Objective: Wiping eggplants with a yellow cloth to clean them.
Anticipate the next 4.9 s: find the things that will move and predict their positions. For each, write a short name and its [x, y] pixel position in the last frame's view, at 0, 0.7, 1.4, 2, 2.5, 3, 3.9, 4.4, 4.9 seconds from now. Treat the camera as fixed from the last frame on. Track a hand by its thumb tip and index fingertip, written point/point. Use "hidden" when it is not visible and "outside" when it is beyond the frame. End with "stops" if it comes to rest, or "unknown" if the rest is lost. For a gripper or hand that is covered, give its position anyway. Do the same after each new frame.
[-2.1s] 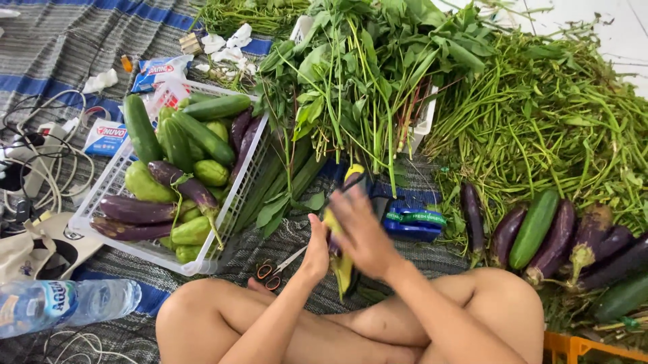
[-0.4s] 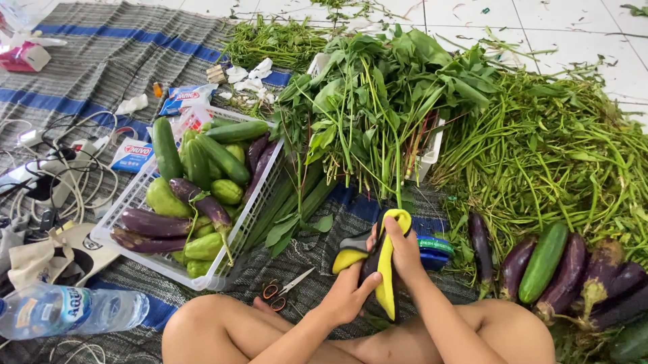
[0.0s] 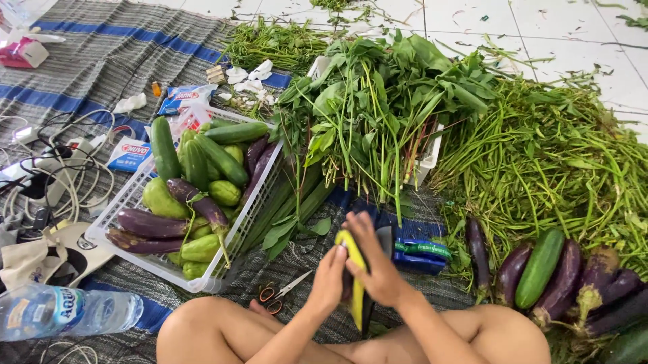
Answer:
long purple eggplant: [346, 278] [366, 275] [352, 283] [368, 260] [341, 236] [361, 277] [345, 241] [347, 241] [345, 266]
yellow and gray cloth: [358, 273] [381, 272] [364, 251] [385, 267] [362, 269] [374, 264] [347, 258] [359, 259] [353, 260]
left hand: [344, 251]/[356, 257] [362, 270]/[368, 278] [348, 263]/[359, 273] [352, 265]/[363, 264] [335, 248]/[341, 250] [358, 265]/[368, 268] [327, 246]/[325, 235] [322, 244]/[347, 245] [326, 246]/[347, 242]
right hand: [346, 258]/[350, 215] [382, 228]/[378, 243] [347, 254]/[345, 250] [392, 229]/[375, 235] [351, 257]/[342, 254] [369, 244]/[369, 224] [339, 267]/[335, 229] [334, 294]/[332, 252] [360, 254]/[353, 218]

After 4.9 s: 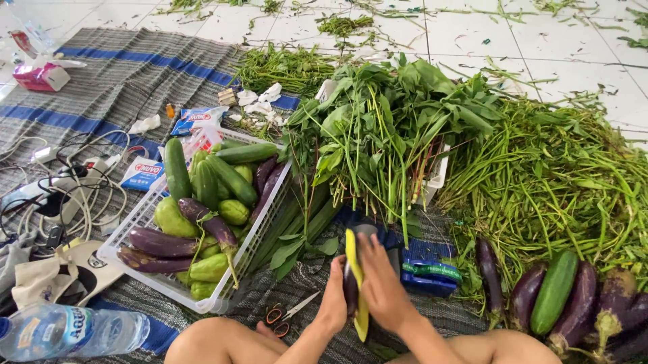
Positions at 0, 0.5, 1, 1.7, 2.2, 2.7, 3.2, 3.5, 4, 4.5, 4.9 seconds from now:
long purple eggplant: [350, 283] [356, 280] [362, 277] [374, 281] [383, 285] [379, 266] [366, 277] [358, 283] [353, 269] [356, 268] [359, 267]
yellow and gray cloth: [358, 277] [366, 274] [371, 271] [366, 263] [396, 288] [392, 276] [371, 269] [377, 271] [372, 271] [368, 279] [377, 280]
left hand: [332, 263]/[353, 259] [336, 264]/[357, 259] [344, 267]/[365, 263] [333, 270]/[355, 281] [376, 292]/[378, 280] [363, 273]/[368, 262] [332, 262]/[348, 246] [338, 260]/[361, 261] [326, 262]/[349, 256] [337, 264]/[360, 257] [332, 259]/[355, 256]
right hand: [366, 271]/[358, 235] [373, 259]/[359, 237] [370, 258]/[364, 227] [353, 308]/[337, 274] [403, 239]/[386, 250] [414, 240]/[396, 225] [357, 276]/[346, 250] [372, 263]/[371, 225] [362, 275]/[364, 229] [354, 279]/[353, 242] [374, 260]/[376, 225]

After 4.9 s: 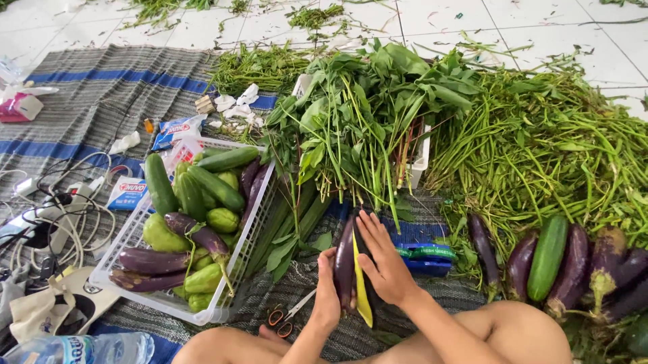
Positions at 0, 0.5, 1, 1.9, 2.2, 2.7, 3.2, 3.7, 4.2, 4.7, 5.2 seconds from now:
long purple eggplant: [345, 262] [345, 263] [346, 270] [336, 250] [343, 245] [335, 254] [332, 257] [337, 253] [353, 279] [361, 274] [362, 268]
yellow and gray cloth: [361, 273] [355, 279] [359, 284] [359, 281] [355, 284] [353, 286] [352, 279] [353, 272] [351, 253] [358, 251] [373, 268]
left hand: [317, 257]/[341, 251] [318, 254]/[342, 251] [323, 255]/[348, 251] [309, 258]/[334, 253] [320, 247]/[336, 245] [319, 249]/[334, 248] [314, 258]/[332, 261] [316, 263]/[320, 250] [337, 266]/[350, 261] [350, 274]/[354, 265] [349, 274]/[353, 268]
right hand: [357, 253]/[356, 218] [357, 251]/[353, 222] [358, 250]/[355, 216] [324, 323]/[317, 269] [339, 282]/[332, 241] [335, 269]/[331, 232] [321, 313]/[318, 268] [328, 298]/[312, 266] [358, 247]/[350, 240] [369, 236]/[360, 233] [387, 227]/[369, 237]

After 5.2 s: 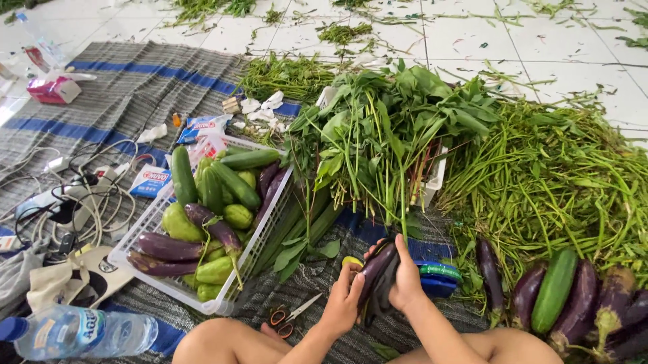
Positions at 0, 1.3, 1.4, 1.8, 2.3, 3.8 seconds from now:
long purple eggplant: [374, 273] [353, 276] [353, 252] [349, 270] [354, 266] [381, 291]
yellow and gray cloth: [384, 275] [367, 275] [378, 268] [366, 264] [370, 258] [389, 279]
left hand: [360, 277]/[364, 273] [343, 261]/[352, 254] [335, 266]/[342, 257] [338, 260]/[355, 260] [344, 261]/[353, 253] [375, 317]/[376, 280]
right hand: [401, 236]/[382, 245] [361, 259]/[363, 226] [338, 296]/[336, 257] [361, 269]/[368, 227] [359, 264]/[367, 224] [416, 239]/[395, 266]

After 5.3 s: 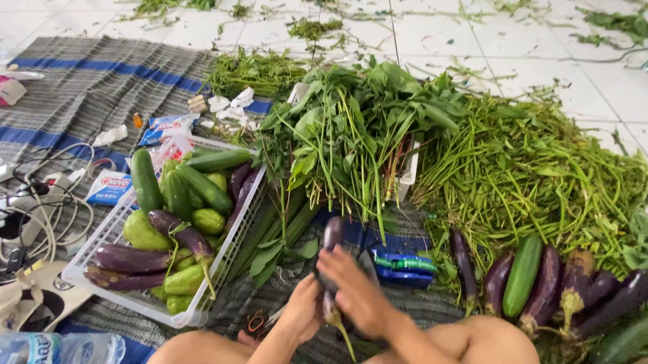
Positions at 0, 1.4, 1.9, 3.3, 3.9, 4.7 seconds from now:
long purple eggplant: [331, 265] [354, 292] [357, 282] [356, 269] [356, 275] [330, 291]
yellow and gray cloth: [352, 270] [372, 269] [378, 258] [373, 280] [372, 281] [364, 267]
left hand: [322, 274]/[337, 274] [348, 281]/[362, 285] [350, 279]/[360, 267] [337, 265]/[347, 275] [344, 268]/[346, 286] [310, 268]/[346, 271]
right hand: [335, 294]/[316, 266] [370, 226]/[358, 244] [391, 235]/[374, 231] [382, 245]/[377, 232] [377, 243]/[360, 240] [329, 283]/[319, 249]

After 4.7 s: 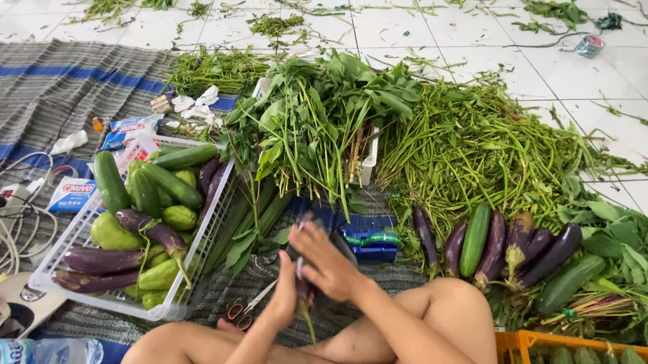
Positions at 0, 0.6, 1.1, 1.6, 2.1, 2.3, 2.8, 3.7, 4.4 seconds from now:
long purple eggplant: [304, 275] [314, 253] [296, 254] [309, 240] [300, 241] [302, 243] [304, 245] [302, 240] [308, 248]
yellow and gray cloth: [332, 247] [336, 273] [327, 251] [319, 242] [309, 231] [291, 227] [311, 238] [311, 239] [299, 229]
left hand: [283, 254]/[319, 255] [322, 280]/[330, 297] [291, 253]/[310, 264] [309, 254]/[318, 260] [290, 243]/[309, 268] [291, 244]/[311, 257] [294, 247]/[310, 260] [288, 236]/[311, 260] [295, 242]/[314, 262]
right hand: [300, 264]/[289, 233] [320, 243]/[303, 259] [306, 268]/[290, 256] [307, 254]/[307, 228] [301, 245]/[289, 224] [308, 242]/[294, 223] [319, 236]/[302, 216] [309, 241]/[295, 225] [316, 233]/[294, 223]

